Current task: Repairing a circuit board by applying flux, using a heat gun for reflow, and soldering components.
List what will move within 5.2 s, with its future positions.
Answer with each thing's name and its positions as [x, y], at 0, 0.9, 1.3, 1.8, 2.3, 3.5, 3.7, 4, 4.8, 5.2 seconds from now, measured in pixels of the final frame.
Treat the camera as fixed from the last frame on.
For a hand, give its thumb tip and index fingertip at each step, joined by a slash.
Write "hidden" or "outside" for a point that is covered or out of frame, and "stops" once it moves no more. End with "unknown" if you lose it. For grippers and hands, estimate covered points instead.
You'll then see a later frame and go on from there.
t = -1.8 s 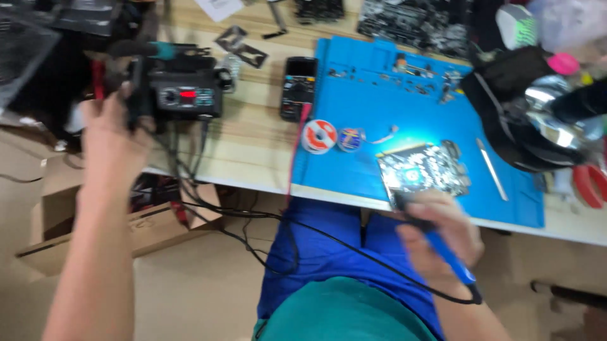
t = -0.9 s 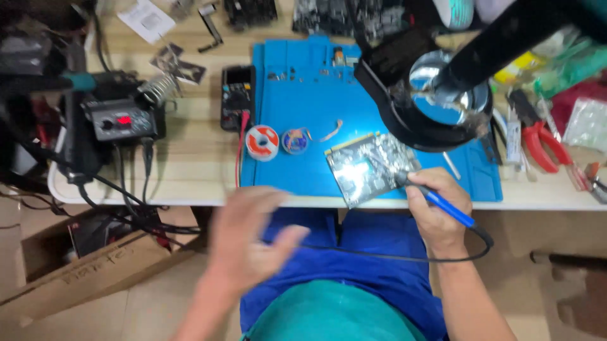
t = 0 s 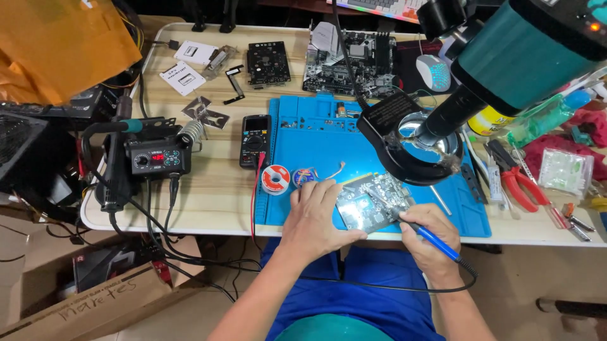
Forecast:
blue-handled soldering iron: [426, 235] [423, 233] [423, 232] [427, 234] [435, 228] [442, 225] [435, 221] [424, 220] [403, 234] [400, 237]
left hand: [364, 238]/[339, 187] [365, 235]/[340, 188] [366, 235]/[340, 188] [366, 236]/[340, 188] [341, 223]/[342, 213] [337, 169]/[343, 154] [338, 179]/[347, 162] [341, 189]/[348, 180] [344, 191]/[349, 188] [347, 188]/[348, 193]
right hand: [402, 222]/[401, 216] [399, 220]/[399, 215] [399, 220]/[399, 215] [401, 218]/[401, 214] [417, 210]/[421, 208] [426, 211]/[429, 199] [414, 205]/[415, 189] [399, 216]/[400, 193] [379, 225]/[393, 212] [375, 230]/[389, 216]

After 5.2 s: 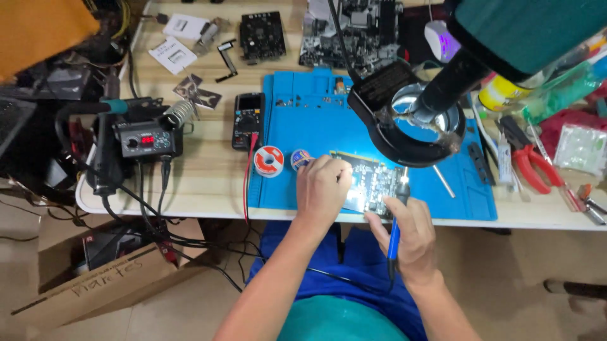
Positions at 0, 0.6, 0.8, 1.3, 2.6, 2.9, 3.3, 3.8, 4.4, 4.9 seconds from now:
blue-handled soldering iron: [397, 221] [431, 206] [441, 192] [434, 193] [435, 203] [434, 202] [432, 201] [431, 201] [427, 201] [426, 201]
right hand: [372, 214]/[386, 199] [417, 194]/[424, 178] [423, 178]/[423, 169] [418, 178]/[421, 173] [417, 188]/[416, 187] [416, 191]/[416, 187] [414, 188]/[413, 188] [409, 191]/[409, 189] stops

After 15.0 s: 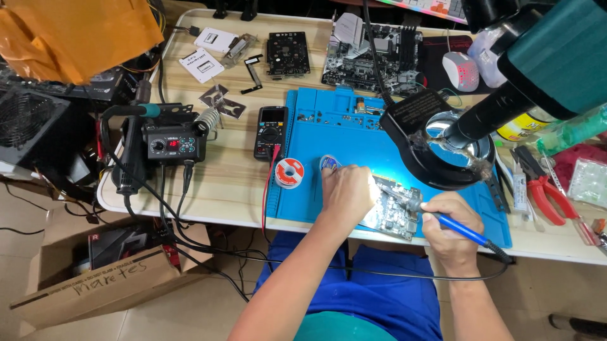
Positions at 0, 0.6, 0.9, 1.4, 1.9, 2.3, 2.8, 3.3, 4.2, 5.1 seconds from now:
left hand: [366, 188]/[365, 186] [364, 189]/[364, 186] [364, 189]/[364, 186] [363, 189]/[364, 186] [365, 188]/[366, 192] [365, 189]/[366, 193] [360, 198]/[364, 198] stops

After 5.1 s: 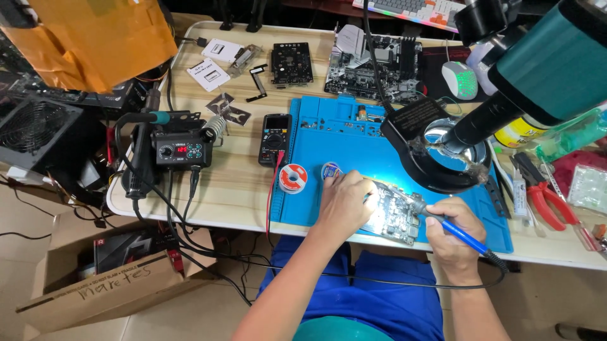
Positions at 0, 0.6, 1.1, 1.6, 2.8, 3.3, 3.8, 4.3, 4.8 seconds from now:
left hand: [361, 206]/[367, 199] [365, 199]/[366, 202] [363, 204]/[361, 206] [371, 199]/[362, 205] [375, 201]/[365, 203] stops

